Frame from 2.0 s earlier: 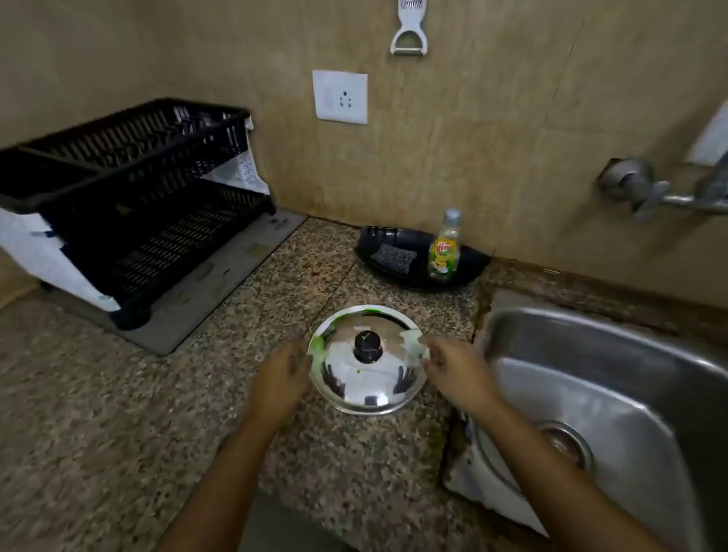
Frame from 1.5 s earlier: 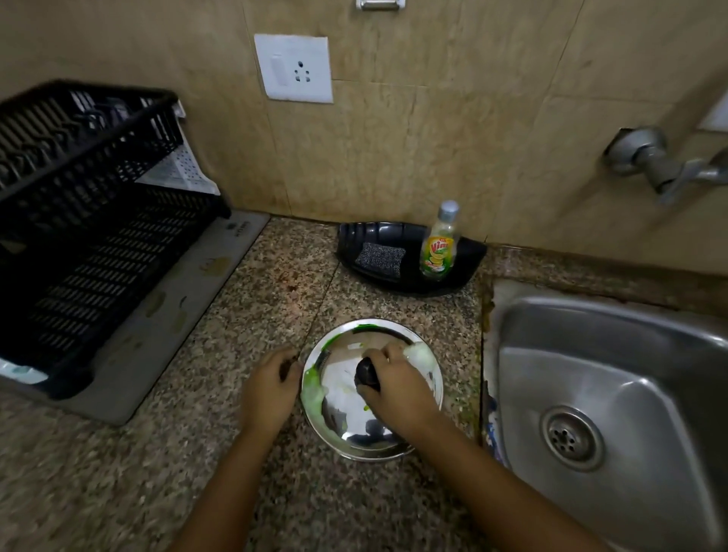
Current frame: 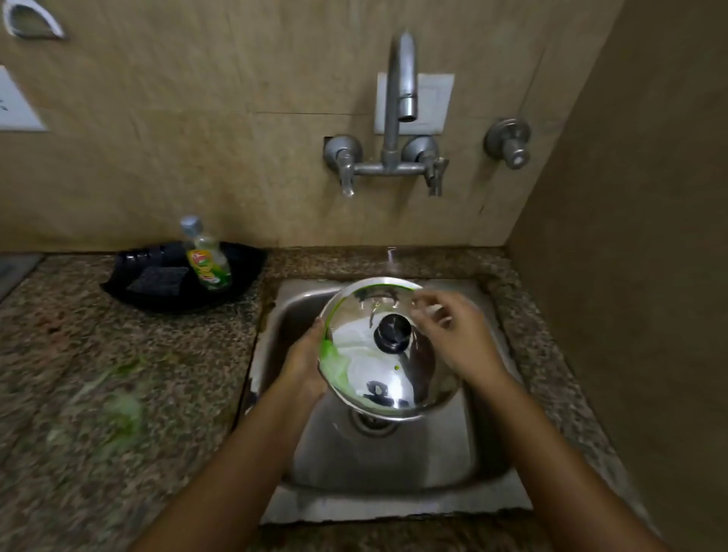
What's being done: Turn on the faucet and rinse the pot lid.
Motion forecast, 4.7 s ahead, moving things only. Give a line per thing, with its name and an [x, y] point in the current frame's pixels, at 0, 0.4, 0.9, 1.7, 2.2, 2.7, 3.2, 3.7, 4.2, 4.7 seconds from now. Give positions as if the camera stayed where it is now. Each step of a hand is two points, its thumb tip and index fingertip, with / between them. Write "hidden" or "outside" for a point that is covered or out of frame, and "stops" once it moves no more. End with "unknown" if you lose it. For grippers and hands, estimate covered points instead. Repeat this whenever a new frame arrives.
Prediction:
steel pot lid with black knob: [389, 347] [397, 310] [384, 295] [376, 298] [402, 303] [408, 280] [395, 292] [397, 280] [390, 268] [402, 297]
left hand: [330, 315]/[354, 321] [329, 283]/[355, 289] [316, 267]/[344, 273] [312, 276]/[335, 276] [348, 270]/[372, 278] [345, 262]/[370, 276] [334, 260]/[352, 278] [333, 267]/[354, 277] [331, 250]/[345, 253] [345, 255]/[365, 265]
right hand: [412, 314]/[411, 297] [459, 213]/[455, 212] [436, 158]/[427, 183] [408, 277]/[406, 250] [387, 256]/[386, 252] [368, 302]/[362, 265] [426, 273]/[427, 243] [381, 310]/[363, 283] [393, 246]/[393, 227] [381, 246]/[407, 221]

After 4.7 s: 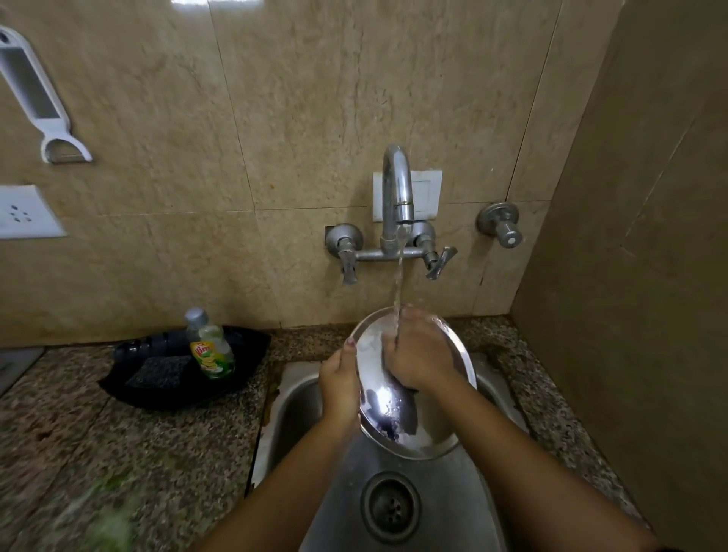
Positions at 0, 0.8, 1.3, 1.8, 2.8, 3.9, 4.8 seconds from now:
steel pot lid with black knob: [409, 384] [405, 361] [407, 403] [393, 377] [367, 399] [371, 429] [393, 381]
left hand: [348, 342]/[369, 351] [344, 327]/[357, 331] [370, 328]/[376, 344] [341, 325]/[354, 344] [305, 351]/[317, 372] [309, 399]/[336, 409] [325, 358]/[337, 356]
right hand: [384, 331]/[408, 302] [435, 294]/[429, 285] [377, 319]/[368, 299] [413, 312]/[409, 292] [389, 454]/[386, 394] [422, 388]/[427, 380] [360, 423]/[349, 379]

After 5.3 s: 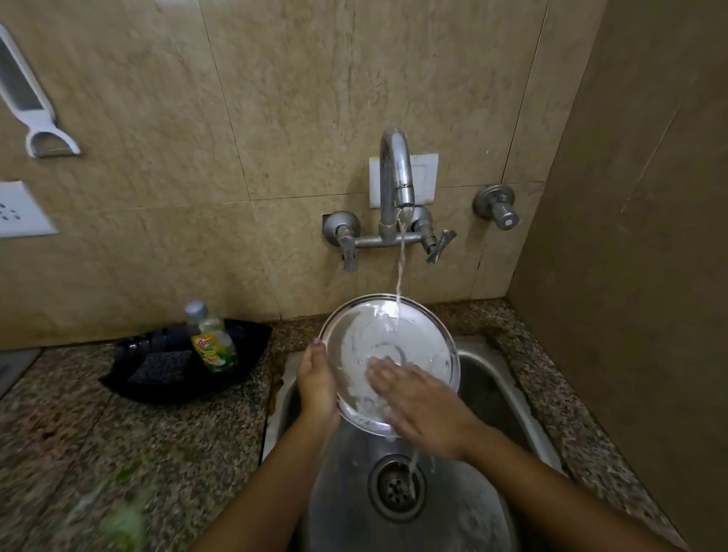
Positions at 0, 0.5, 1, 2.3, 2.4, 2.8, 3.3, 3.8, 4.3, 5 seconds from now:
steel pot lid with black knob: [389, 362] [389, 366] [402, 385] [391, 363] [388, 354] [390, 373] [392, 364] [390, 370] [400, 369] [392, 371]
left hand: [321, 341]/[336, 341] [317, 340]/[334, 340] [372, 342]/[370, 330] [371, 318]/[372, 315] [357, 317]/[357, 316] [384, 321]/[378, 318] [366, 313]/[367, 309] [373, 322]/[373, 317] [385, 314]/[385, 304] [364, 327]/[365, 323]
right hand: [379, 407]/[367, 362] [385, 400]/[372, 356] [371, 294]/[381, 310] [382, 300]/[389, 309] [407, 290]/[406, 303] [378, 300]/[399, 309] [395, 280]/[407, 301] [376, 289]/[387, 306] [358, 298]/[386, 307] [381, 287]/[396, 305]

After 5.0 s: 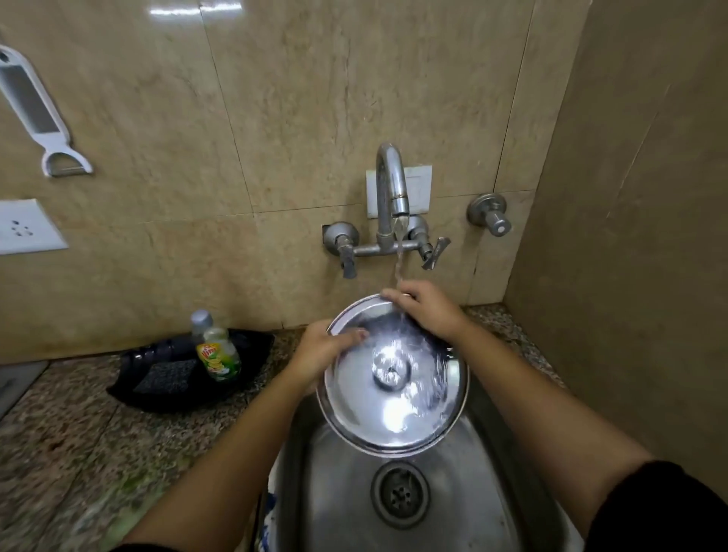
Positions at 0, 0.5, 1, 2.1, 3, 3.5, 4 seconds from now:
steel pot lid with black knob: [392, 374] [396, 384] [392, 383] [410, 351] [407, 364] stops
left hand: [365, 333]/[366, 328] [382, 331]/[385, 326] [376, 325]/[379, 322] [343, 313]/[362, 325] [350, 327]/[366, 339] [356, 319]/[368, 337] [370, 317]/[373, 328]
right hand: [381, 293]/[395, 311] [355, 319]/[376, 319] [366, 306]/[384, 310] [345, 346]/[345, 305] [433, 299]/[445, 331] [391, 294]/[389, 302] [384, 293]/[391, 302]

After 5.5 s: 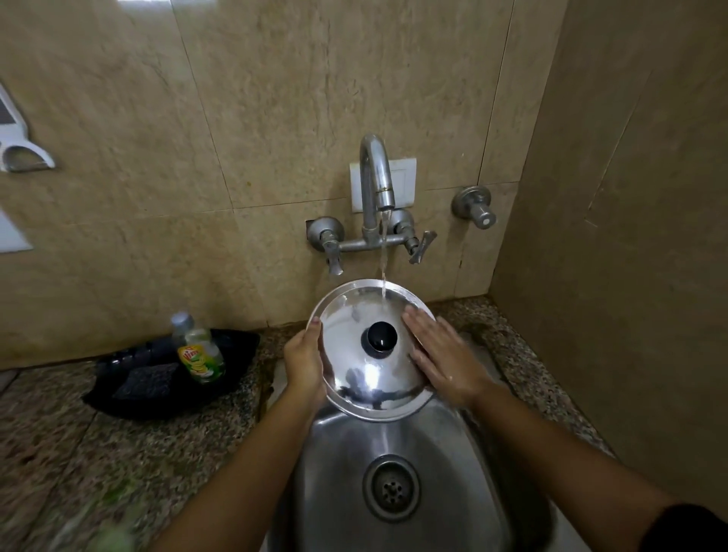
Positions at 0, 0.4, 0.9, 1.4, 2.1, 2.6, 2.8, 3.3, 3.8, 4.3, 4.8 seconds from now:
steel pot lid with black knob: [375, 348] [367, 331] [391, 340] [376, 369] [391, 379] [356, 351] [373, 339] [405, 367] [407, 354] [401, 369] [363, 367]
left hand: [317, 320]/[329, 328] [312, 328]/[323, 336] [334, 313]/[347, 322] [328, 319]/[341, 332] [362, 313]/[358, 334] [302, 344]/[313, 351] [320, 339]/[336, 347] [339, 329]/[378, 346] [344, 326]/[366, 330] [342, 329]/[357, 336] [298, 342]/[320, 346]
right hand: [412, 348]/[403, 314] [360, 297]/[359, 304] [399, 317]/[395, 300] [339, 309]/[352, 272] [381, 309]/[386, 317] [430, 353]/[416, 311] [418, 349]/[416, 306] [409, 316]/[410, 307] [362, 333]/[370, 292] [432, 316]/[439, 284] [430, 324]/[421, 299]

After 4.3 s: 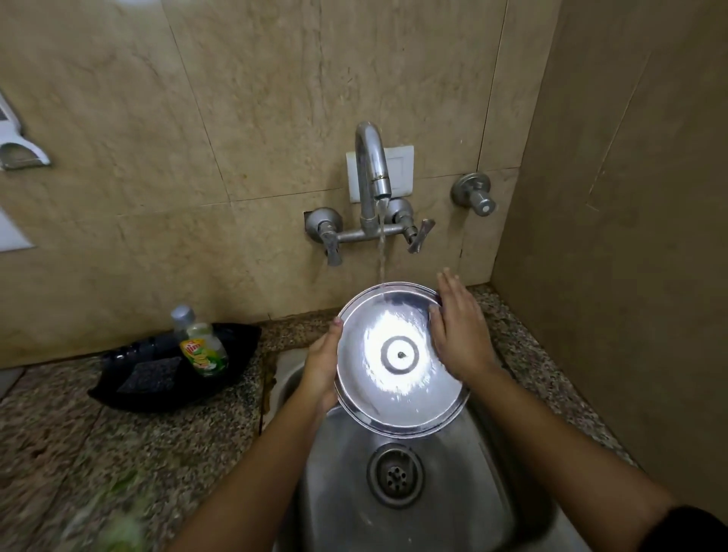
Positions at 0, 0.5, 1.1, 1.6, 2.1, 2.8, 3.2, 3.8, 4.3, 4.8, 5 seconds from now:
steel pot lid with black knob: [402, 359] [364, 358] [405, 325] [402, 338] [355, 342] [417, 327] [383, 339] [393, 350] [382, 350] [379, 329] [393, 326]
left hand: [342, 321]/[358, 327] [298, 334]/[320, 338] [346, 313]/[371, 326] [340, 322]/[359, 326] [294, 324]/[307, 323] [357, 305]/[369, 306] [319, 313]/[353, 329] [333, 322]/[363, 331] [324, 334]/[347, 340] [323, 333]/[343, 334] [338, 324]/[344, 323]
right hand: [431, 305]/[438, 273] [430, 313]/[421, 289] [445, 331]/[437, 319] [431, 310]/[434, 290] [405, 301]/[392, 289] [467, 299]/[461, 292] [410, 339]/[398, 325] [379, 337]/[386, 301] [414, 379]/[390, 365] [422, 321]/[418, 316] [438, 297]/[438, 285]

